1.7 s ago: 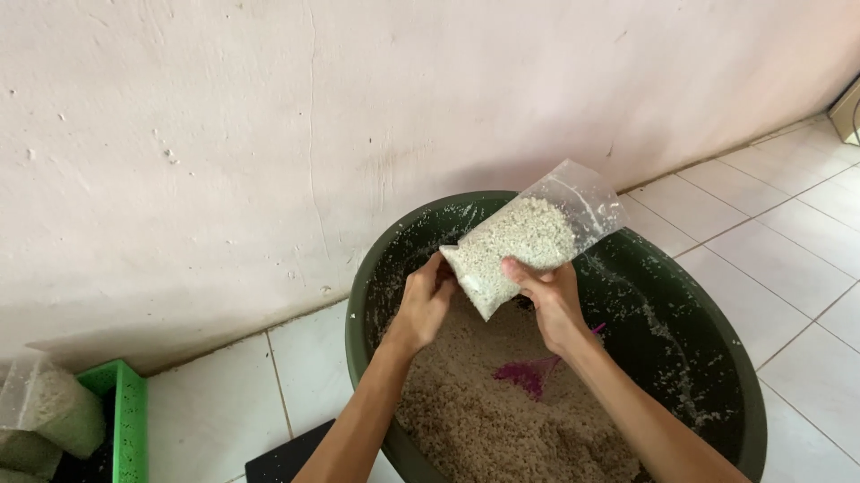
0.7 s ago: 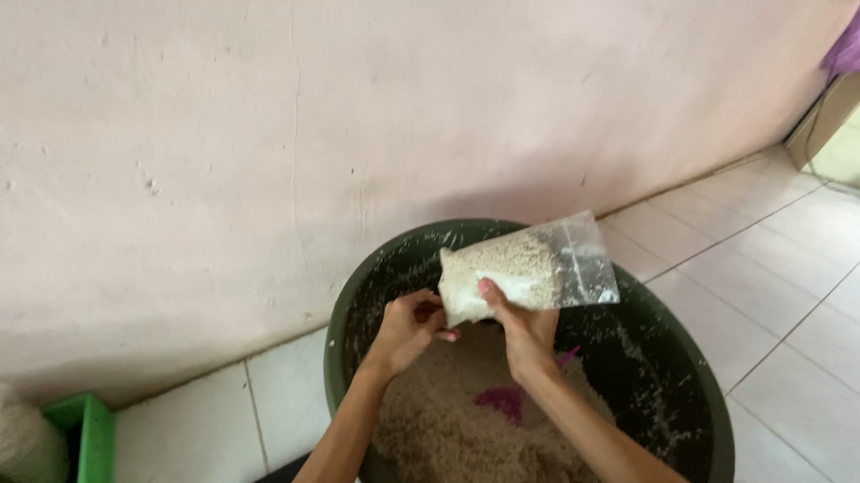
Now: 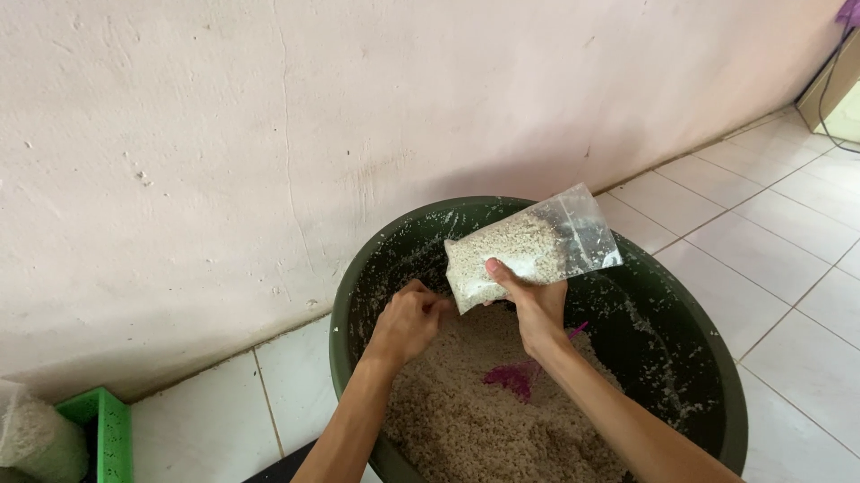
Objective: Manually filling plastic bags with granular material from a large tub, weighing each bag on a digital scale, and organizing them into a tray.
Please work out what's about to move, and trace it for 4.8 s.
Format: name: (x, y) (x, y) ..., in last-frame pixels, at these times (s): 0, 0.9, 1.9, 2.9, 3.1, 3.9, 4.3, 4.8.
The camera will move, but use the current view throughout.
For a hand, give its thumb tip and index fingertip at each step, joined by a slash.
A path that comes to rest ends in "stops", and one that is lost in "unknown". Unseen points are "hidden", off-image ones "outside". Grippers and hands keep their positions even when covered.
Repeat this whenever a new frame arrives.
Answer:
clear plastic bag of white granules: (524, 252) (527, 250) (520, 255) (520, 254) (524, 254) (530, 255) (505, 259) (463, 253)
left hand: (442, 305)/(444, 311) (435, 313)/(443, 297) (438, 309)/(448, 264) (441, 301)/(442, 261) (449, 309)/(454, 278) (455, 327)/(440, 284) (492, 330)/(450, 236) (474, 308)/(435, 248)
right hand: (486, 264)/(502, 265) (483, 264)/(504, 254) (490, 266)/(496, 270) (515, 275)/(513, 273) (511, 265)/(541, 273) (512, 259)/(539, 263) (479, 278)/(483, 257) (499, 307)/(521, 335)

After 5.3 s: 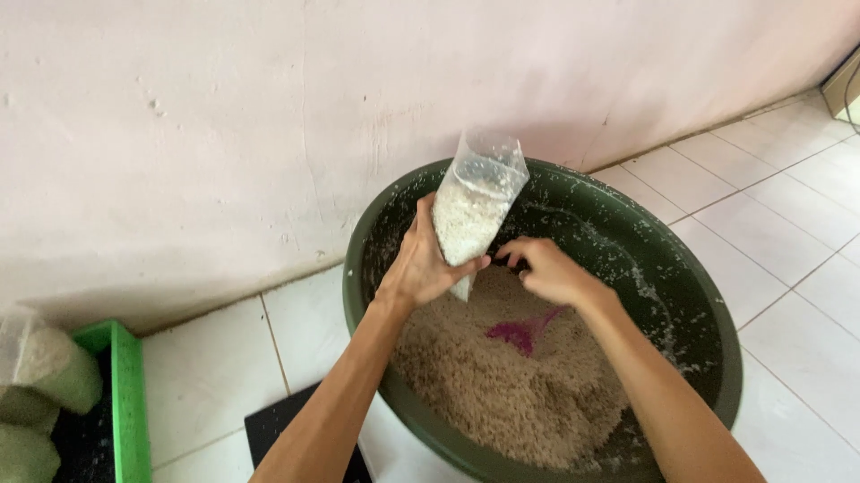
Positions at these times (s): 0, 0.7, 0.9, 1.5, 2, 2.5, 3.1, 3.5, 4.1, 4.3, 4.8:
clear plastic bag of white granules: (474, 208) (270, 310) (250, 370) (286, 414) (288, 420) (300, 416) (304, 414) (286, 430) stops
magenta plastic scoop: (527, 329) (527, 329) (527, 329) (527, 329) (527, 329) (527, 329) (527, 329) (527, 329) (527, 329) (533, 324) (531, 288)
left hand: (489, 261)/(449, 196) (306, 389)/(215, 302) (275, 435)/(178, 360) (303, 437)/(275, 407) (319, 463)/(258, 399) (212, 476)/(224, 422) (205, 463)/(237, 423) (213, 458)/(233, 424) (279, 459)/(234, 461) (316, 446)/(251, 446) (333, 445)/(233, 432)
right hand: (525, 278)/(504, 260) (300, 441)/(294, 308) (279, 456)/(254, 385) (301, 459)/(292, 425) (284, 456)/(291, 407) (326, 471)/(310, 394) (330, 446)/(323, 388) (321, 467)/(307, 424) (518, 280)/(521, 271) (558, 309)/(561, 308) (565, 290)/(565, 288)

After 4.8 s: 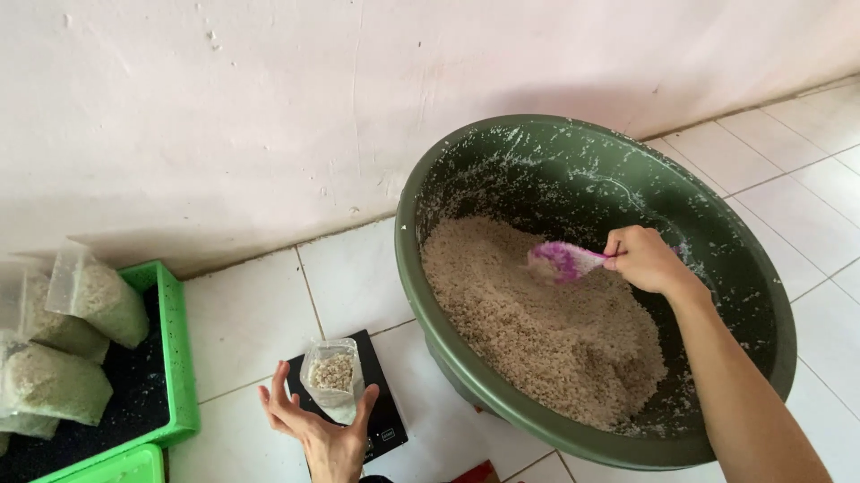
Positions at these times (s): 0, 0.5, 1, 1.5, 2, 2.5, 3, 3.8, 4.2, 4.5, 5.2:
magenta plastic scoop: (578, 260) (560, 250) (551, 273) (566, 279) (576, 283) (570, 274) (523, 250) (343, 330) (370, 272) (370, 274) (359, 274)
left hand: (378, 392)/(287, 371) (383, 389)/(298, 364) (384, 387)/(315, 360) (388, 386)/(320, 364) (386, 385)/(323, 366) (373, 380)/(329, 367) (381, 376)/(344, 366) (327, 376)/(318, 358) (331, 377)/(316, 359) (317, 380)/(296, 361) (285, 387)/(277, 370)
right hand: (611, 265)/(610, 264) (594, 250)/(586, 256) (598, 266)/(587, 271) (600, 278)/(599, 289) (611, 286)/(614, 297) (602, 278)/(602, 289) (558, 247)/(562, 263) (381, 291)/(383, 297) (357, 311)/(364, 313) (354, 322)/(360, 321) (342, 317)/(333, 315)

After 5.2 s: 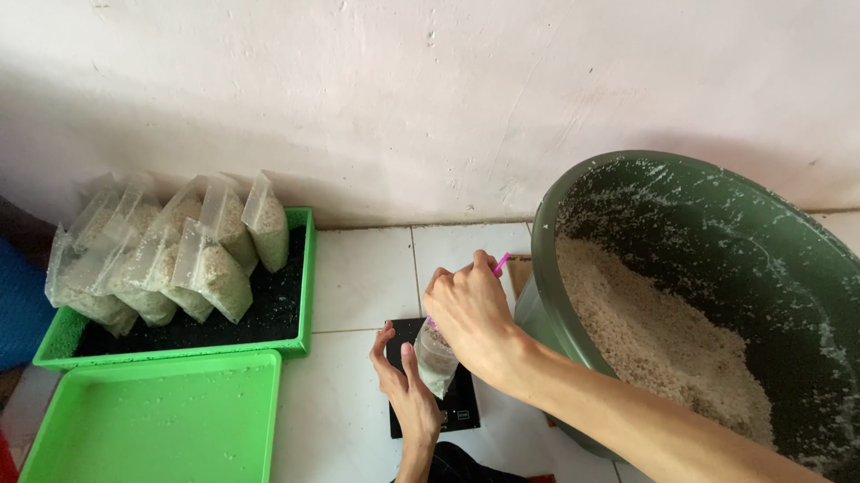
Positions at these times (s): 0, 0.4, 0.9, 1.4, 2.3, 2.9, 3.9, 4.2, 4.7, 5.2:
magenta plastic scoop: (500, 267) (496, 270) (504, 270) (514, 264) (493, 299) (486, 309) (672, 348) stops
left hand: (406, 345)/(395, 330) (407, 349)/(416, 331) (464, 368)/(460, 330) (468, 376)/(463, 328) (453, 370)/(461, 332) (445, 365)/(450, 323) (493, 350)/(471, 328) (700, 283)/(671, 304) (631, 276)/(651, 259) (744, 257)/(725, 209)
right hand: (469, 301)/(466, 297) (462, 302)/(465, 304) (466, 302)/(468, 305) (473, 311)/(474, 305) (481, 303)/(485, 295) (527, 277)/(509, 261) (708, 324)/(675, 309) (671, 283)/(685, 311) (681, 274)/(683, 294) (752, 236)/(706, 217)

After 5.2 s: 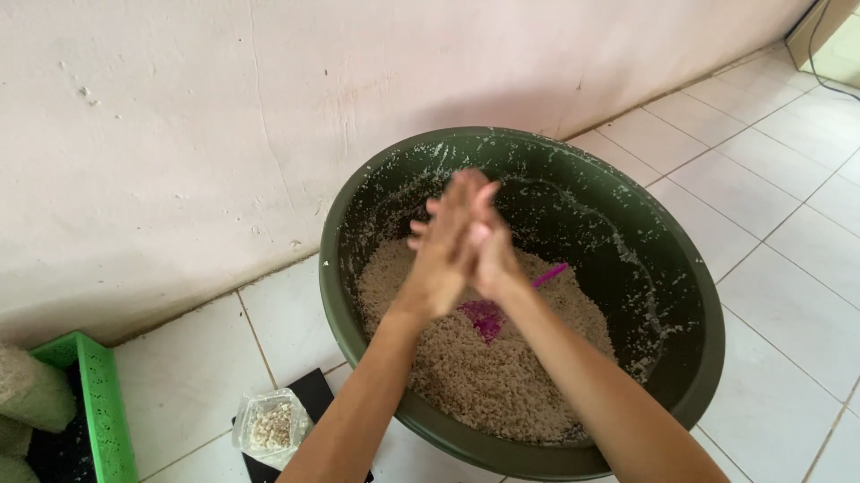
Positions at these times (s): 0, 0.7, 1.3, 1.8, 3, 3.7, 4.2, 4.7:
left hand: (488, 219)/(470, 171) (480, 235)/(470, 198) (484, 228)/(466, 184) (442, 247)/(457, 209) (226, 426)/(223, 416) (227, 445)/(217, 447) (229, 453)/(215, 446) (260, 419)/(234, 391)
right hand: (498, 190)/(472, 176) (552, 171)/(506, 146) (558, 167)/(502, 133) (477, 254)/(468, 255) (310, 397)/(295, 401) (300, 393)/(289, 396) (295, 397)/(290, 397) (274, 414)/(271, 384)

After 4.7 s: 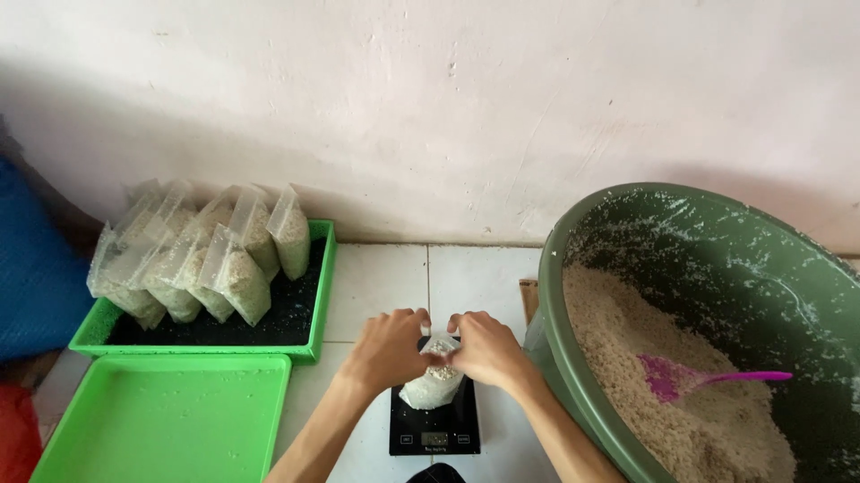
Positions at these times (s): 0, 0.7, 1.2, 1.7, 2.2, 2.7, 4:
left hand: (439, 361)/(424, 329) (415, 342)/(415, 339) (426, 334)/(422, 338) (449, 339)/(451, 338) (647, 286)/(622, 311) (643, 297)/(646, 280) (626, 288)/(651, 263)
right hand: (448, 364)/(451, 339) (453, 342)/(440, 343) (464, 344)/(445, 340) (501, 352)/(484, 336) (659, 302)/(658, 303) (662, 308)/(653, 276) (648, 308)/(634, 272)

